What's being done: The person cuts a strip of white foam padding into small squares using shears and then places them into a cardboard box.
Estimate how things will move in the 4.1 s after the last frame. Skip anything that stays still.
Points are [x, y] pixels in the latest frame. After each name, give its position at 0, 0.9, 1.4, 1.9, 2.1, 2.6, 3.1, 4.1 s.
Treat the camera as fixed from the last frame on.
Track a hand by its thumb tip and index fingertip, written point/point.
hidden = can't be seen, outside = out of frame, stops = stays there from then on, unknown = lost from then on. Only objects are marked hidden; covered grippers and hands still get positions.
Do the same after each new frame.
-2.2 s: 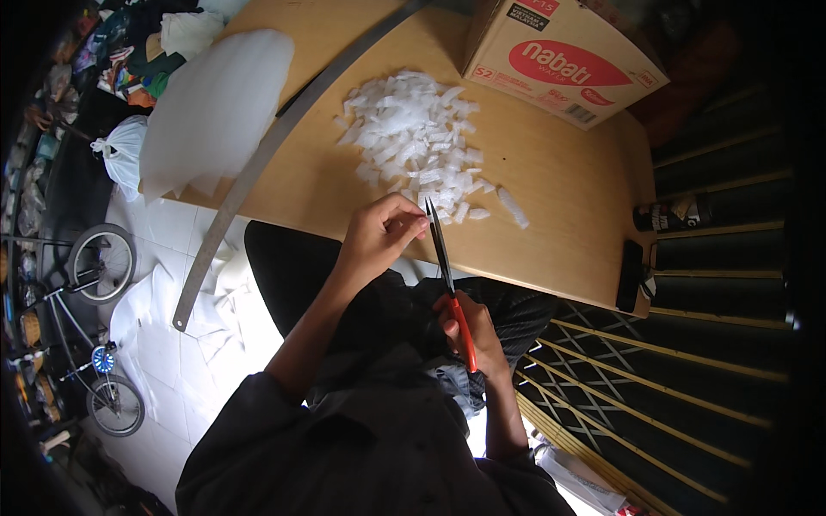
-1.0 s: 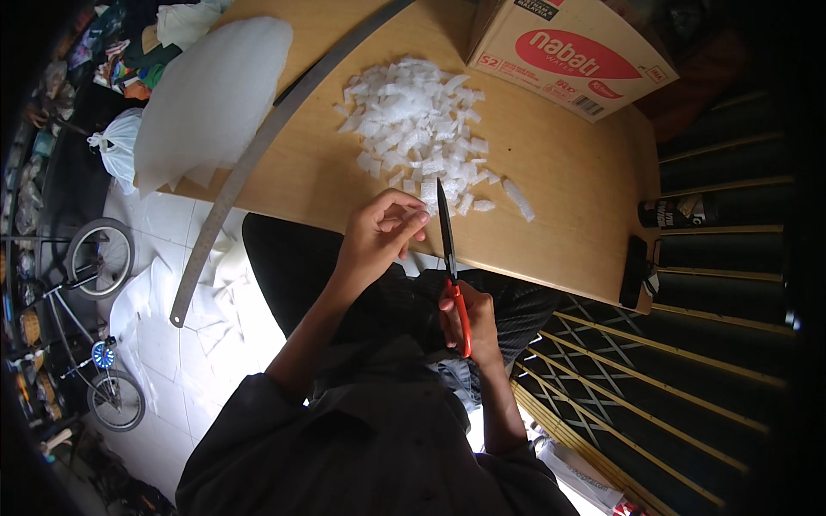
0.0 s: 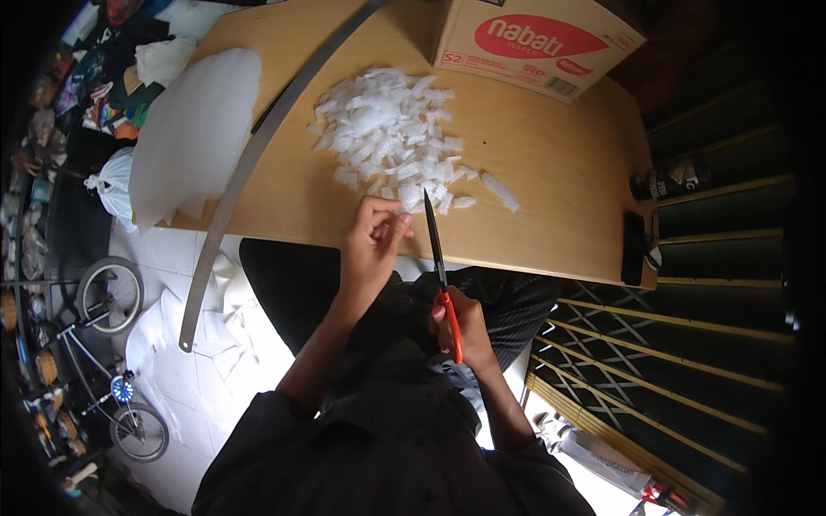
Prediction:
orange-handled shears: [443, 281] [489, 306] [468, 302] [458, 306] [457, 304] [449, 290] [450, 289] [474, 301]
white foam strip: [499, 191] [503, 185] [480, 194] [462, 223] [460, 223] [455, 208] [461, 209] [479, 155]
left hand: [407, 213]/[399, 208] [477, 181]/[483, 171] [453, 212]/[453, 207] [425, 228]/[425, 228] [426, 229]/[421, 230] [429, 216]/[422, 220] [431, 215]/[425, 217] [462, 159]/[461, 149]
right hand: [432, 306]/[438, 315] [487, 338]/[472, 327] [458, 339]/[459, 323] [455, 351]/[453, 326] [452, 334]/[454, 333] [435, 318]/[441, 319] [436, 314]/[446, 320] [463, 333]/[464, 327]

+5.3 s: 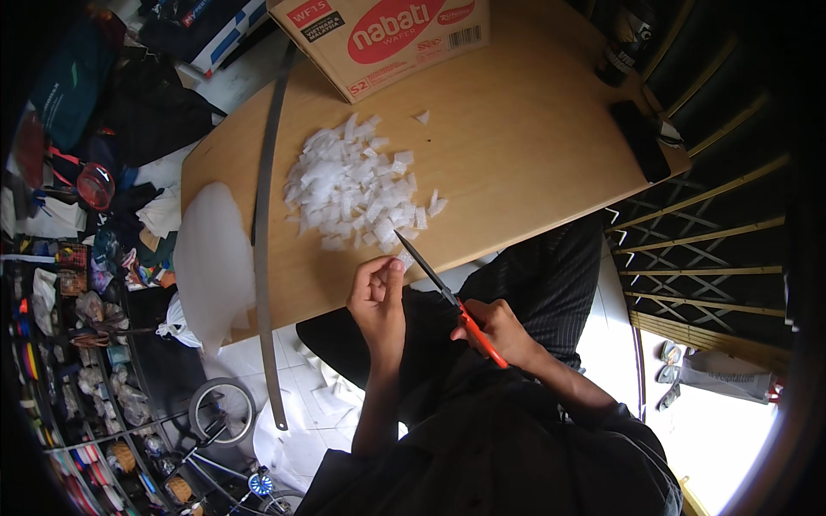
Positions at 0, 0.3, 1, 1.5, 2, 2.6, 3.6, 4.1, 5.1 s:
orange-handled shears: [456, 303] [449, 303] [448, 301] [446, 307] [452, 305] [450, 304] [453, 307] [454, 299] [554, 155]
white foam strip: [404, 258] [383, 253] [391, 256] [396, 253] [403, 257] [394, 255] [403, 250] [401, 252] hidden
left hand: [395, 264]/[392, 260] [374, 260]/[369, 256] [389, 264]/[385, 252] [392, 263]/[387, 257] [401, 266]/[395, 255] [390, 265]/[385, 257] [398, 259]/[395, 252] [399, 256]/[395, 250] [333, 192]/[298, 176]
right hand: [450, 338]/[464, 323] [442, 345]/[456, 321] [444, 333]/[466, 325] [443, 346]/[458, 326] [445, 336]/[464, 325] [446, 339]/[465, 327] [445, 344]/[464, 324] [451, 331]/[468, 323] [557, 166]/[572, 160]

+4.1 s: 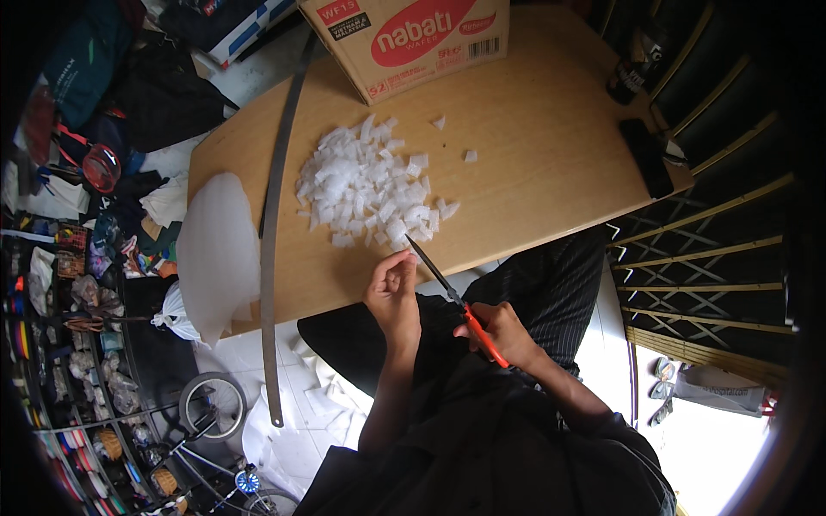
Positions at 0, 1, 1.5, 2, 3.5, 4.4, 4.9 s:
orange-handled shears: [460, 302] [561, 168] [551, 163] stops
pile of white foam squares: [363, 182] [371, 184] [372, 184] [373, 178] [372, 184] [366, 173] [348, 169]
left hand: [408, 257]/[404, 251] [346, 190]/[311, 172] [364, 192]/[332, 166] [349, 189]/[335, 172] [333, 195]/[310, 174] [338, 158]/[347, 153] [308, 152]/[328, 137]
right hand: [455, 333]/[472, 327] [565, 178]/[579, 173] [558, 175]/[571, 164] [556, 175]/[563, 161] [399, 165]/[419, 117] [373, 215]/[347, 157] [343, 184]/[325, 145]

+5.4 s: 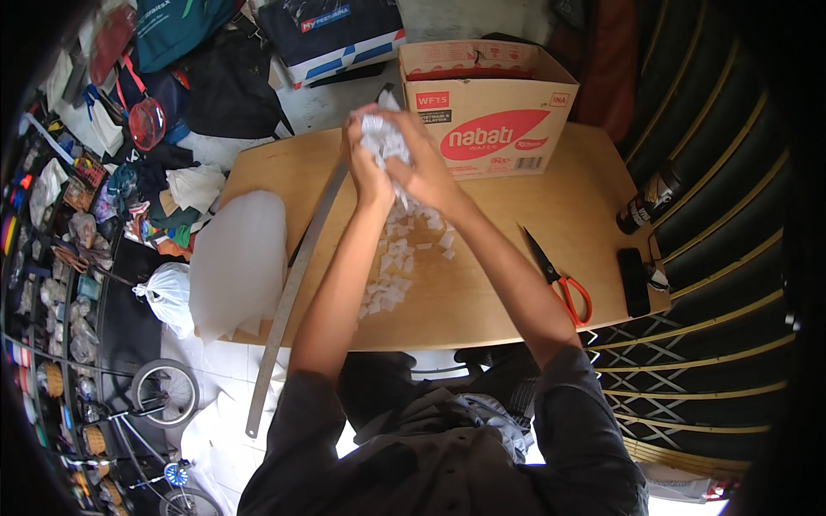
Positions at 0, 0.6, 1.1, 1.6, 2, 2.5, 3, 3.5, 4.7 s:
pile of white foam squares: [383, 142] [448, 63] [461, 105] [475, 155] [460, 149] [460, 155] [453, 157] [417, 235] [415, 251]
Nabati cardboard box: [485, 112] [485, 112] [485, 112] [500, 171] [498, 136] [494, 135] [497, 144] [487, 118] [478, 130]
left hand: [354, 120]/[373, 107] [429, 37]/[438, 43] [446, 51]/[449, 55] [499, 232]/[488, 193] [456, 212]/[475, 192] [467, 207]/[486, 186] [466, 220]/[488, 198] [454, 126]/[458, 107] [417, 198]/[418, 192]
right hand: [386, 160]/[380, 116] [446, 43]/[447, 40] [462, 63]/[471, 66] [505, 151]/[509, 141] [463, 153]/[468, 143] [467, 140]/[481, 142] [468, 160]/[468, 142] [492, 125]/[500, 109] [441, 213]/[442, 191]

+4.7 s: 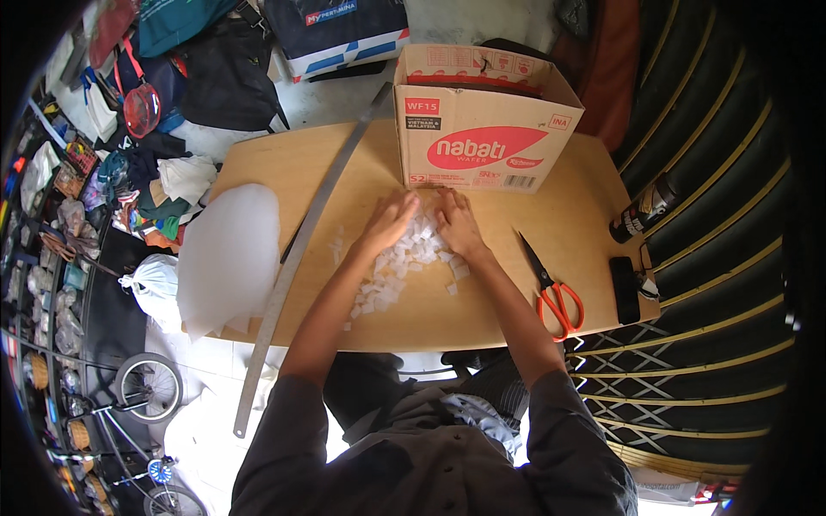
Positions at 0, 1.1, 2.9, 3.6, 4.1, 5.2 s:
left hand: [413, 199]/[414, 193] [342, 287]/[331, 263] [144, 413]/[265, 84] [394, 237]/[395, 217] [395, 240]/[394, 229] [404, 246]/[402, 237]
right hand: [435, 215]/[438, 193] [443, 282]/[469, 251] [423, 276]/[438, 246] [377, 301]/[395, 237] [396, 274]/[395, 243] [449, 80]/[477, 61]

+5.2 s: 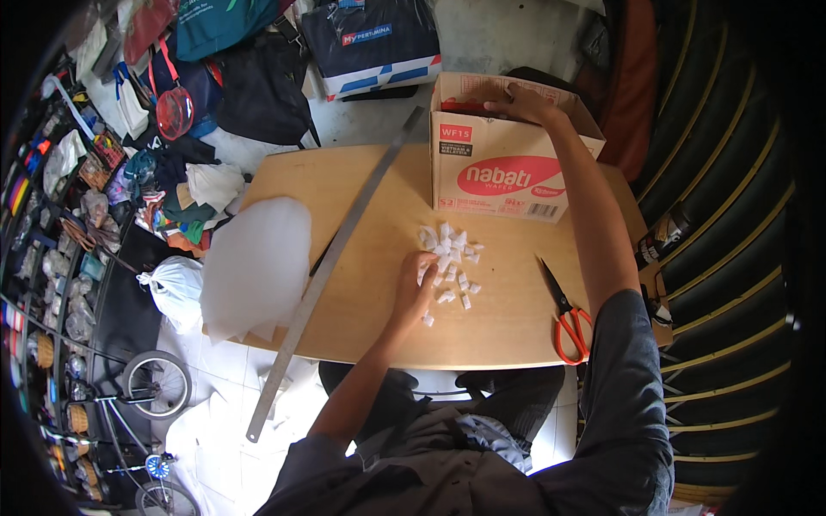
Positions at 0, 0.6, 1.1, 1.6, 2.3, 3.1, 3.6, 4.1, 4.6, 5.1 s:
pile of white foam squares: [448, 262] [450, 265] [445, 265] [443, 265] [443, 269] [450, 280] [437, 280] [438, 292] [438, 284] [432, 282]
left hand: [434, 267]/[432, 257] [429, 264]/[428, 251] [421, 263]/[421, 245] [404, 257]/[414, 245] [425, 240]/[421, 226] [454, 253]/[447, 239] [419, 247]/[429, 234] [381, 261]/[400, 233] [348, 253]/[382, 221] [445, 292]/[432, 252]
right hand: [483, 107]/[508, 89] [508, 102]/[510, 98] [506, 111]/[507, 108] [476, 177]/[476, 168] [479, 286]/[459, 284] [458, 353]/[461, 322] [438, 270]/[460, 235] [464, 290]/[478, 260] [426, 335]/[443, 297] [421, 317]/[453, 263]

